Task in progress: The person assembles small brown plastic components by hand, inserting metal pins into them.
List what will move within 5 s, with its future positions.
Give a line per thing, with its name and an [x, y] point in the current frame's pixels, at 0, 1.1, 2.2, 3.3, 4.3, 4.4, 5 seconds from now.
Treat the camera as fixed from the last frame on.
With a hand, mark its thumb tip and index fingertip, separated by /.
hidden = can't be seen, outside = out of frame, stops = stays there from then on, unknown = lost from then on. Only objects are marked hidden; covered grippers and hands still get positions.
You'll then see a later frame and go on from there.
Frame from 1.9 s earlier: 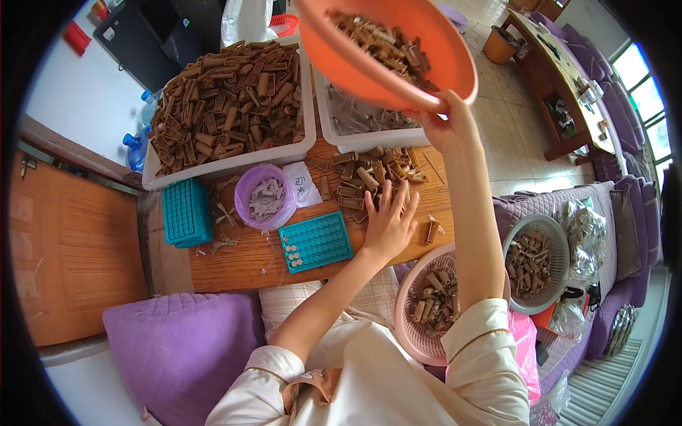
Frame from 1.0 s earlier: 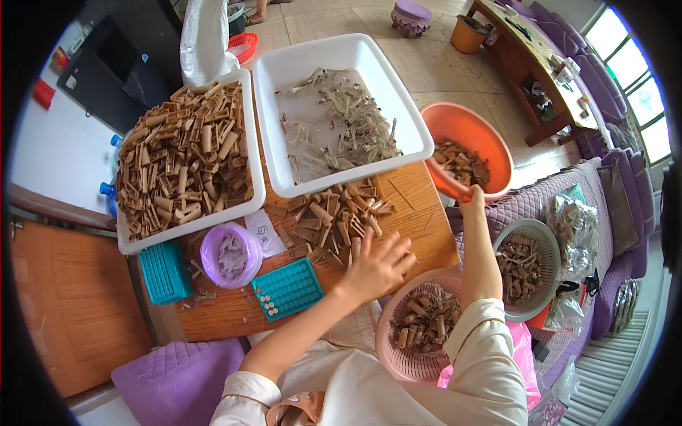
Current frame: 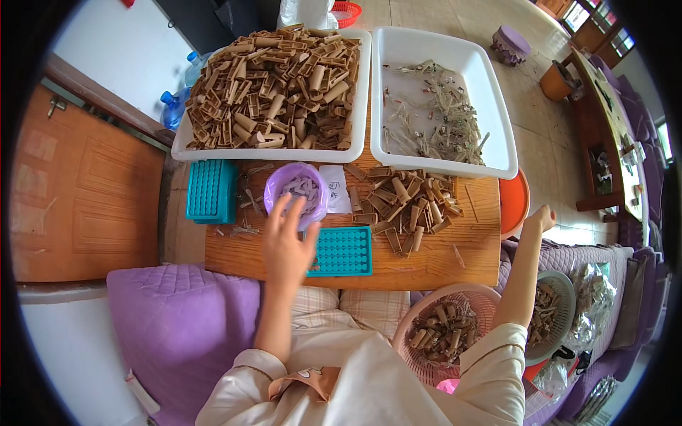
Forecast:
small purple bowl: [296, 195] [488, 253] hidden [468, 245] stops
brown plastic half-shell housing: hidden hidden [301, 101] hidden [243, 270] [246, 270] [254, 263]
thin wire with metal contacts: hidden hidden hidden [387, 166] [276, 267] [276, 268] [268, 268]
left hand: [313, 222]/[301, 201] [396, 233]/[404, 224] [333, 103]/[314, 88] [251, 245]/[281, 260] [268, 282]/[265, 259] [271, 282]/[268, 257] [256, 287]/[263, 246]
right hand: [541, 205]/[547, 209] [503, 272]/[510, 253] [409, 95]/[413, 92] [381, 134]/[378, 119] [287, 282]/[282, 256] [286, 279]/[283, 255] [272, 275]/[277, 271]

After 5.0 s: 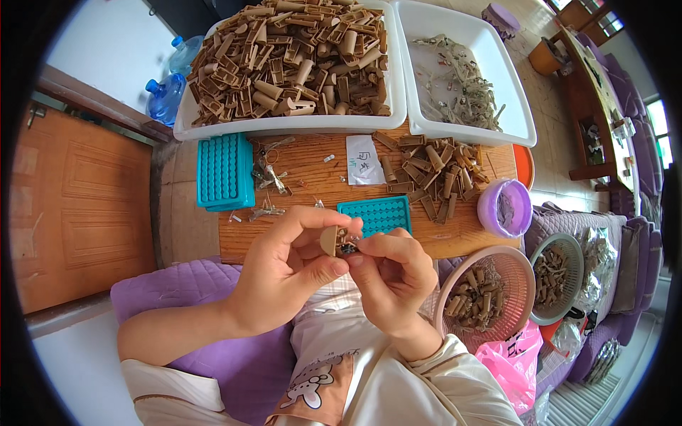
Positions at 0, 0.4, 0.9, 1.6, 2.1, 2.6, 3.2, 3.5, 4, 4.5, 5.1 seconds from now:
brown plastic half-shell housing: [335, 241] [332, 243] [322, 224] [326, 217] [325, 219] [306, 212] [329, 219] [339, 234] [326, 228] stops
thin wire with metal contacts: [350, 245] [347, 249] [327, 233] [332, 231] [329, 236] [319, 238] [322, 226] [335, 240] [321, 219] [321, 221] hidden
left hand: [345, 269]/[340, 219] [343, 271]/[339, 224] [337, 248]/[339, 204] [325, 228]/[334, 193] [332, 224]/[337, 201] [304, 211]/[306, 173] [328, 234]/[333, 201] [337, 249]/[341, 221] [325, 229]/[333, 201] [327, 235]/[333, 200] [321, 233]/[334, 214]
right hand: [347, 253]/[360, 246] [345, 261]/[362, 255] [341, 258]/[340, 241] [341, 240]/[348, 231] [343, 238]/[345, 230] [322, 237]/[334, 228] [320, 242]/[331, 195] [319, 240]/[325, 205] [352, 221]/[352, 211] [363, 210]/[368, 202] [356, 217]/[356, 197]

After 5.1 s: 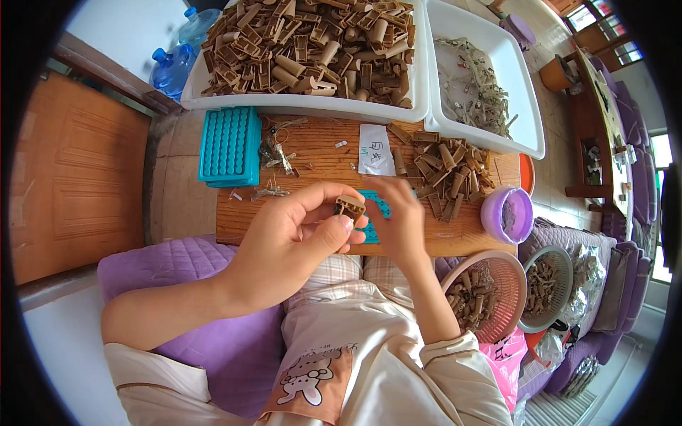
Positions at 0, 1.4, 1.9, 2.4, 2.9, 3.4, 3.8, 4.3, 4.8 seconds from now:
brown plastic half-shell housing: [348, 210] [339, 226] [334, 226] [357, 224] [360, 229] [358, 253] [358, 272] [356, 268] [361, 248]
left hand: [347, 219]/[358, 201] [345, 226]/[357, 216] [336, 210]/[356, 207] [360, 230]/[368, 220] [357, 244]/[363, 220] [351, 266]/[355, 244] [346, 284]/[353, 270] [350, 279]/[352, 269] [364, 253]/[373, 232]
right hand: [368, 207]/[371, 187] [364, 228]/[361, 209] [368, 214]/[366, 204] [389, 210]/[385, 208] [376, 233]/[381, 231] [362, 261]/[374, 253] [355, 281]/[370, 261] [354, 275]/[367, 266] [428, 217]/[440, 206]

